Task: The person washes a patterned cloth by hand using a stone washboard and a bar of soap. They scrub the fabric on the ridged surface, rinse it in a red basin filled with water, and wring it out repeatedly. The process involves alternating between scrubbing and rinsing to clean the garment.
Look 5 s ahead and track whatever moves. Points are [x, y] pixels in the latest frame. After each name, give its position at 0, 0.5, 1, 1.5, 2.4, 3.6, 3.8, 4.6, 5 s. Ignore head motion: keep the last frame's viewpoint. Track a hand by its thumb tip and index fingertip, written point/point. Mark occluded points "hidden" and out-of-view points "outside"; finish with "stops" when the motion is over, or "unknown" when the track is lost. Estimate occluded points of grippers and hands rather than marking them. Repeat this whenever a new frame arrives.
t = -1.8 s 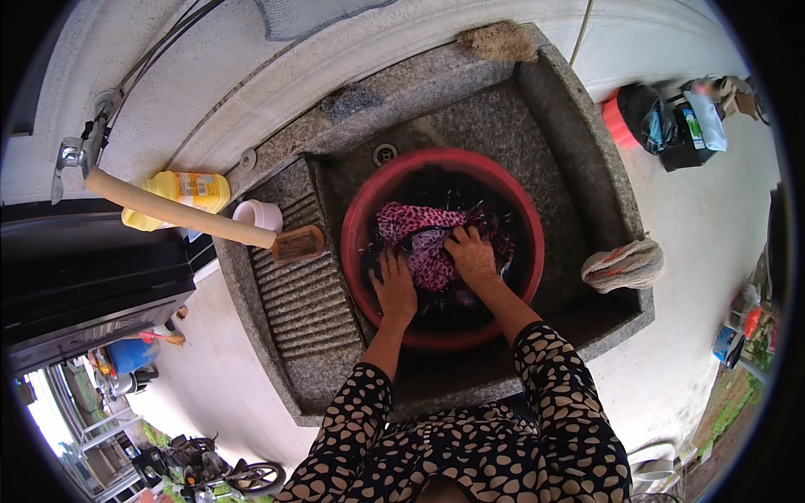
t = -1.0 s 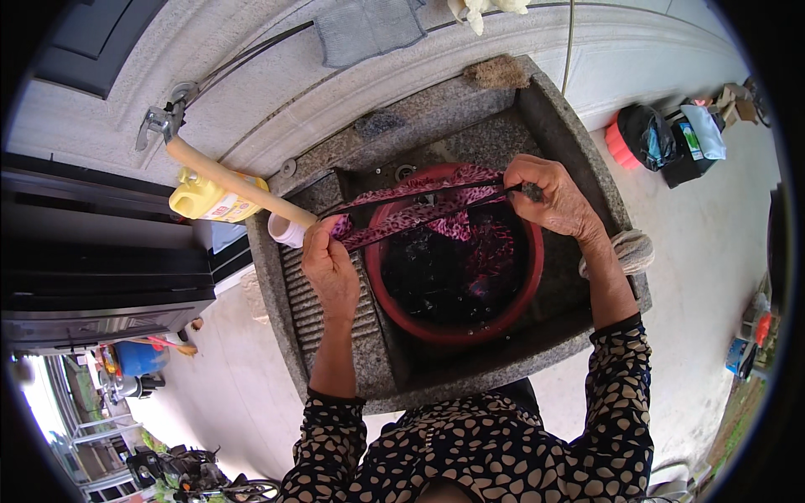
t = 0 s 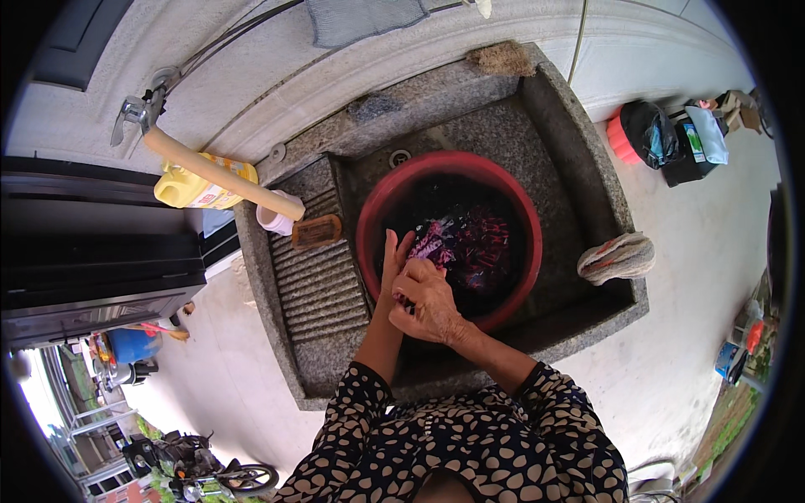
pink leopard-print garment: [428, 245] [406, 263] [424, 253] [409, 274] [433, 242] [394, 270] [414, 274] [402, 266] [434, 246]
left hand: [390, 245]/[412, 236] [392, 251]/[410, 237] [385, 234]/[421, 233] [397, 253]/[418, 246] [404, 250]/[398, 240] [389, 265]/[397, 263] [409, 257]/[422, 252] [409, 274]/[404, 260] [380, 267]/[374, 259]
right hand: [400, 303]/[403, 296] [385, 259]/[401, 266] [438, 216]/[439, 224] [394, 226]/[406, 239] [459, 218]/[466, 206] [369, 282]/[380, 292] [413, 224]/[422, 238] [414, 260]/[405, 244] [499, 217]/[502, 217]

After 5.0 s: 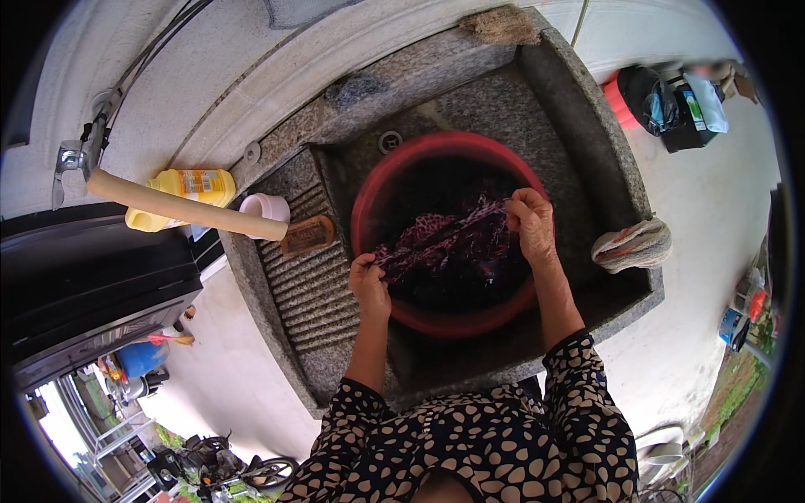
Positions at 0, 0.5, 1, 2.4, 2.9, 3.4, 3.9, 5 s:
pink leopard-print garment: [436, 239] [435, 243] [409, 262] [413, 280] [438, 234] [431, 240] [411, 281] [440, 240]
left hand: [380, 264]/[372, 256] [404, 265]/[399, 258] [392, 267]/[402, 267] [364, 273]/[376, 255] [417, 236]/[412, 223] [381, 238]/[394, 232] [396, 247]/[415, 242] [408, 241]/[400, 237]
right hand: [506, 203]/[510, 203] [465, 234]/[460, 222] [361, 311]/[378, 308] [354, 292]/[368, 293] [467, 211]/[473, 201] [455, 221]/[450, 223] [391, 226]/[403, 235] [468, 217]/[470, 211]

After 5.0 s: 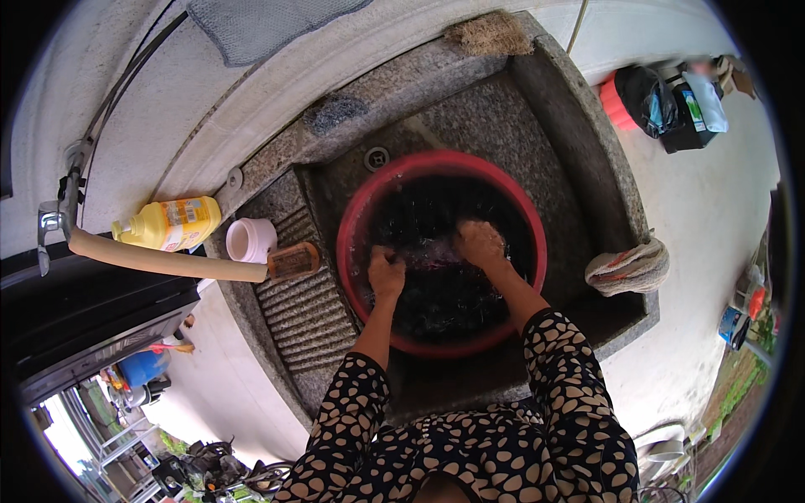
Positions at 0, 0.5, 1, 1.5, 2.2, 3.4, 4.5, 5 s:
pink leopard-print garment: [431, 257] [417, 290] [441, 280] [441, 340] [428, 365] [414, 413] [369, 476] [353, 469]
left hand: [399, 257]/[390, 253] [323, 259]/[307, 266] [397, 327]/[400, 316] [405, 294]/[421, 299] [380, 294]/[405, 278] [433, 342]/[429, 331] [397, 380]/[413, 367] [411, 379]/[392, 377]
right hand: [460, 234]/[462, 227] [517, 205]/[511, 202] [467, 239]/[472, 227] [450, 268]/[445, 262] [445, 240]/[441, 240] [368, 299]/[353, 303] [357, 360]/[348, 364] [352, 338]/[343, 341]

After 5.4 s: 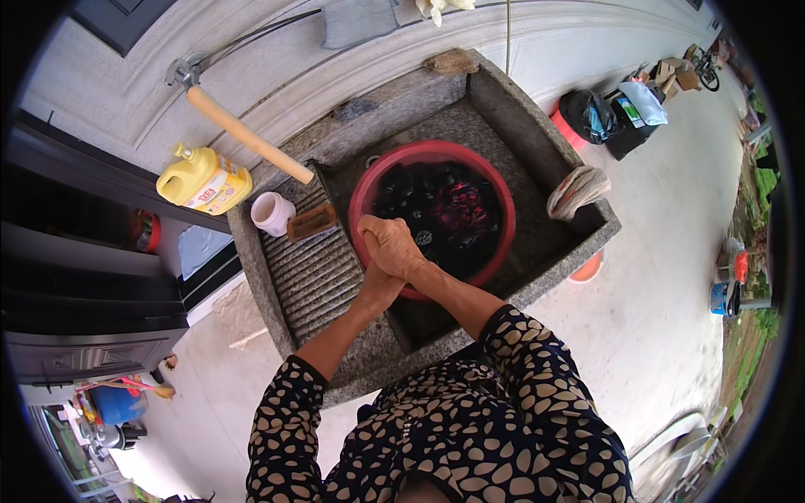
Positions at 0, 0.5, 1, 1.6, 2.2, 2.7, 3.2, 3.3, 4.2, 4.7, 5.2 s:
pink leopard-print garment: [409, 260] [431, 239] [504, 190] [544, 140] [571, 162] [558, 166] stops
black and red striped garment: [463, 209] [463, 209] [463, 209] [463, 209] [463, 209] [463, 209] [458, 218] [461, 212] [407, 236] [438, 229] [428, 232]
left hand: [413, 267]/[409, 266] [441, 248]/[429, 242] [438, 193]/[448, 203] [486, 154]/[485, 154] [543, 165]/[537, 192] [441, 263]/[429, 244] [434, 285]/[423, 269] [430, 275]/[419, 260] [397, 222]/[418, 216] [412, 228]/[403, 232] [403, 232]/[417, 234]
right hand: [366, 231]/[363, 231] [424, 204]/[418, 204] [507, 185]/[502, 181] [551, 177]/[545, 161] [575, 169]/[568, 161] [549, 147]/[546, 143] [454, 251]/[446, 240] [453, 237]/[450, 232] [386, 203]/[403, 212] [460, 203]/[465, 185] [422, 241]/[420, 230]

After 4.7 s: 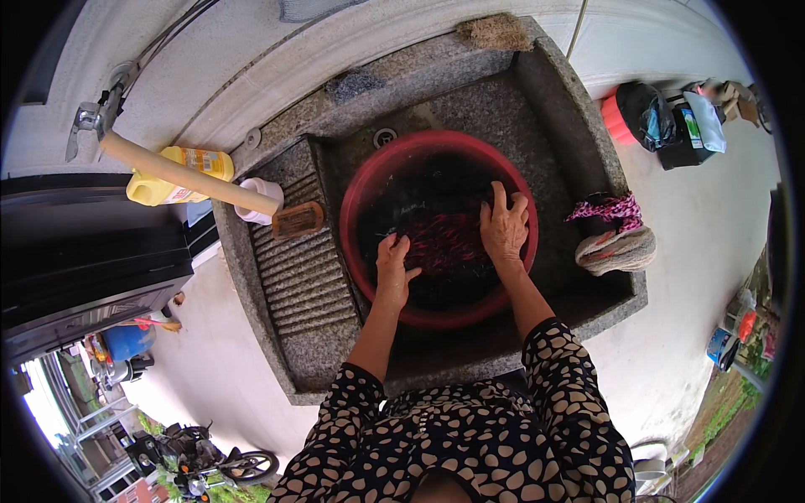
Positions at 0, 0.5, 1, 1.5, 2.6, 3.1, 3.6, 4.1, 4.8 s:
black and red striped garment: [444, 241] [429, 248] [400, 266] [394, 279] [228, 341] [321, 303] stops
left hand: [412, 239]/[405, 233] [400, 243]/[419, 244] [370, 260]/[380, 249] [359, 285]/[357, 271] [213, 363]/[211, 336] [312, 322]/[289, 312] [319, 328]/[305, 314] stops
right hand: [476, 212]/[486, 191] [420, 262]/[421, 242] [415, 223]/[418, 224] [430, 293]/[424, 266] [171, 308]/[168, 289] [301, 257]/[298, 246] [277, 219]/[277, 204] [288, 218]/[289, 207] [262, 217]/[269, 197]

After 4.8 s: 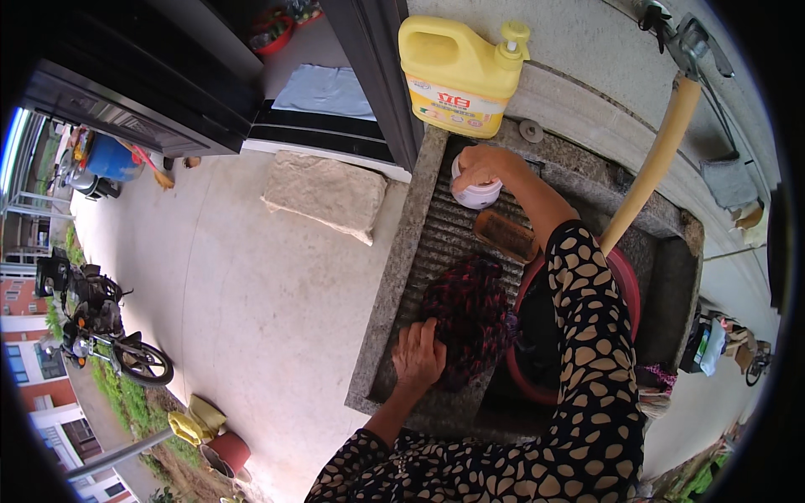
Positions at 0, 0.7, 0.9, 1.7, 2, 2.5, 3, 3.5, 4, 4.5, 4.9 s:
black and red striped garment: [468, 317] [470, 313] [470, 306] [459, 323] [453, 339] [463, 329] [460, 321] [462, 318] [452, 303] [452, 304] [452, 318]
left hand: [435, 341]/[433, 319] [429, 325]/[428, 309] [421, 318]/[418, 299] [450, 298]/[447, 284] [434, 342]/[425, 319] [456, 354]/[446, 313] [448, 343]/[438, 306] [446, 336]/[437, 307] [420, 333]/[427, 320] [455, 272]/[450, 258] [461, 278]/[457, 271]
right hand: [458, 190]/[468, 175] [479, 286]/[480, 287] [443, 345]/[443, 345] [492, 317]/[501, 307] [469, 286]/[481, 271] [462, 282]/[468, 280] [453, 280]/[460, 284] [455, 275]/[464, 277] [465, 264]/[473, 267] [466, 269]/[469, 274] [462, 287]/[466, 283]

